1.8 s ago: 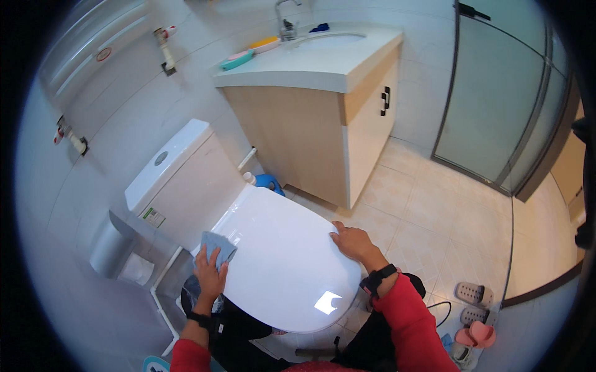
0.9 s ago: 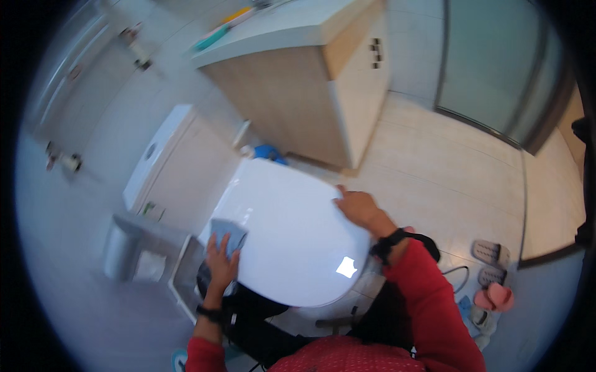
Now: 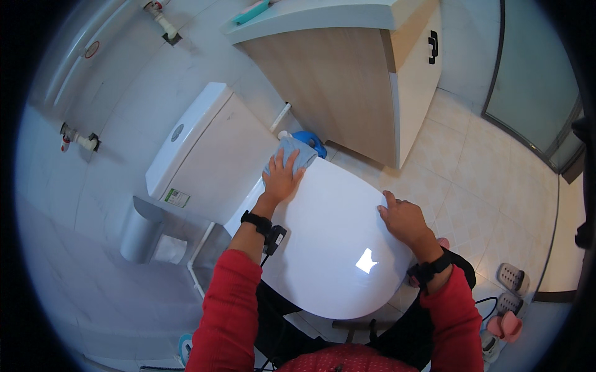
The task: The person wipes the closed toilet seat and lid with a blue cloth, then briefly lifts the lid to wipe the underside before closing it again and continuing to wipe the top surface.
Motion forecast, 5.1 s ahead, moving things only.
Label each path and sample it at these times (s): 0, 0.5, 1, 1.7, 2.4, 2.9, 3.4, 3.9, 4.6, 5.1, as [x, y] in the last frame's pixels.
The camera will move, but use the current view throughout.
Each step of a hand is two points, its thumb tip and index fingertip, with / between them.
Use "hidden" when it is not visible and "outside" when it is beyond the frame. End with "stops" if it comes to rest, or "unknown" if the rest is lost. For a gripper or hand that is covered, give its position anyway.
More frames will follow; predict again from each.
blue cleaning cloth: [295, 154] [307, 149] [361, 179] [374, 288] [269, 245] [251, 204] [251, 225] [292, 256] [291, 200] [311, 166]
left hand: [303, 172]/[296, 152] [320, 167]/[314, 151] [374, 202]/[373, 184] [372, 316]/[386, 305] [273, 268]/[271, 253] [253, 214]/[248, 202] [256, 243]/[253, 230] [248, 242]/[234, 229] [297, 210]/[291, 185] [318, 171]/[310, 151]
right hand: [379, 210]/[388, 195] [383, 207]/[386, 196] [411, 187]/[406, 172] [409, 189]/[404, 179] [401, 196]/[397, 190] [387, 203]/[392, 193] [385, 203]/[390, 192] [385, 205]/[391, 191] [385, 212]/[392, 194] [388, 209]/[391, 198]

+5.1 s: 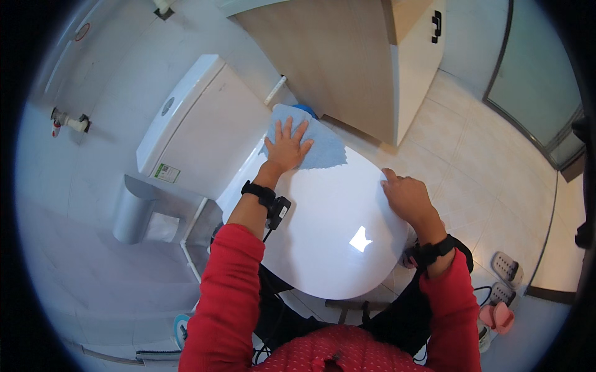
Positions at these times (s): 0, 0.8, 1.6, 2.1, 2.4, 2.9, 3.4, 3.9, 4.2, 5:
blue cleaning cloth: [305, 139] [386, 207] [293, 246] [263, 186] [256, 194] [271, 238] [271, 188] [297, 143] [297, 146] [335, 238]
left hand: [313, 143]/[305, 123] [403, 231]/[406, 214] [299, 265]/[301, 244] [261, 194]/[255, 177] [255, 202]/[249, 187] [275, 250]/[268, 232] [277, 199]/[271, 178] [300, 150]/[296, 131] [300, 153]/[297, 135] [330, 254]/[335, 224]
right hand: [385, 185]/[389, 174] [413, 165]/[408, 149] [402, 179]/[401, 169] [385, 180]/[390, 166] [383, 180]/[389, 166] [383, 183]/[390, 167] [382, 185]/[389, 168] [378, 186]/[388, 171] [375, 185]/[385, 173] [374, 184]/[383, 170]

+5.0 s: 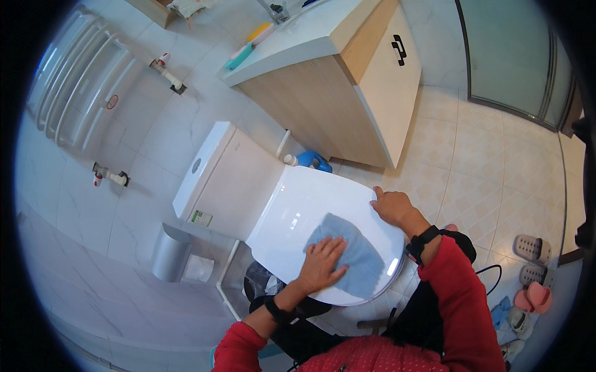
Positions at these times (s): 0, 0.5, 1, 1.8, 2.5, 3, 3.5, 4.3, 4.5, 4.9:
blue cleaning cloth: [346, 254] [299, 214] [314, 223] [305, 169] [387, 211] [392, 257] [319, 276] [263, 224] [260, 236] [273, 257]
left hand: [344, 267]/[344, 241] [294, 242]/[301, 219] [325, 245]/[316, 222] [319, 179]/[309, 163] [400, 232]/[401, 210] [392, 289]/[406, 271] [321, 301]/[325, 284] [270, 235]/[260, 226] [269, 245]/[256, 237] [285, 269]/[270, 260]
right hand: [372, 203]/[378, 190] [374, 203]/[381, 192] [375, 203]/[382, 193] [383, 198]/[379, 191] [394, 178]/[387, 163] [395, 183]/[390, 173] [389, 188]/[386, 182] [376, 197]/[381, 185] [375, 199]/[381, 185] [377, 202]/[389, 191]

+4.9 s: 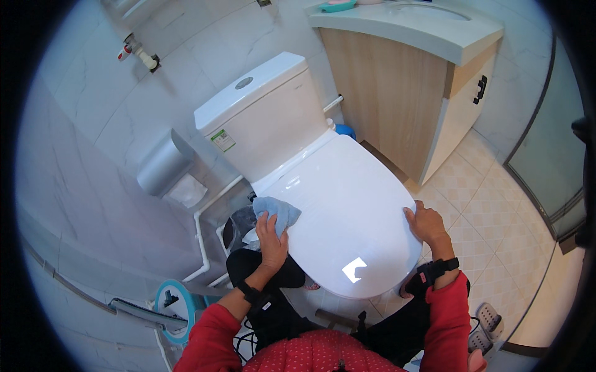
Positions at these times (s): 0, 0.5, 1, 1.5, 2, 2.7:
blue cleaning cloth: [277, 213] [288, 181] [341, 142] [388, 173] [402, 260] [306, 183]
left hand: [283, 231]/[274, 215] [294, 199]/[288, 179] [346, 161]/[343, 140] [395, 194]/[400, 176] [390, 292]/[411, 282] [310, 205]/[312, 185]
right hand: [406, 209]/[418, 204] [407, 212]/[421, 216] [405, 213]/[419, 218] [424, 216]/[424, 216] [432, 212]/[430, 204] [418, 213]/[418, 211]

